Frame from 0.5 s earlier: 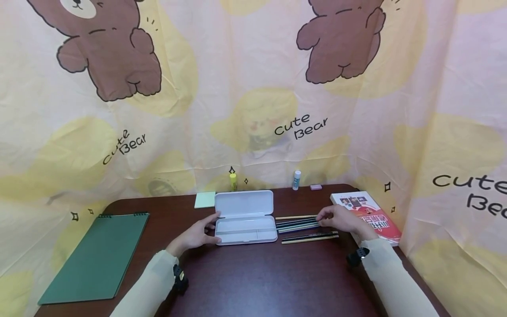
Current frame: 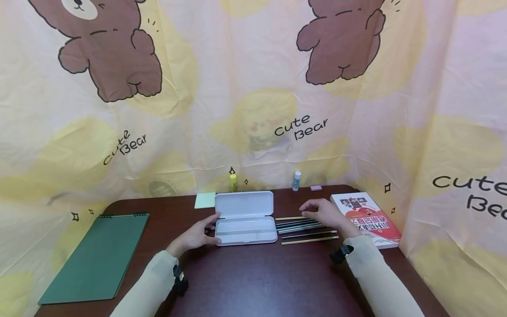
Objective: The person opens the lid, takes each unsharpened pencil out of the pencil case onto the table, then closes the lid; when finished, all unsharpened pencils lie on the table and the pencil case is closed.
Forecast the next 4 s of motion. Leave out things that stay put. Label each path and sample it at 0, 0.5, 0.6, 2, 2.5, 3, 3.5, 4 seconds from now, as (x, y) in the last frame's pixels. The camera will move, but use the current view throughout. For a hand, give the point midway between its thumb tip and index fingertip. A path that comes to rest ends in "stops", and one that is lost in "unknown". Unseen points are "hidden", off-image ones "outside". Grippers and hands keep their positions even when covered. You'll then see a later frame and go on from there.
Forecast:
right hand: (305, 213) (285, 210) (281, 209) (278, 199) (277, 209) (276, 220) (276, 228) (276, 229)

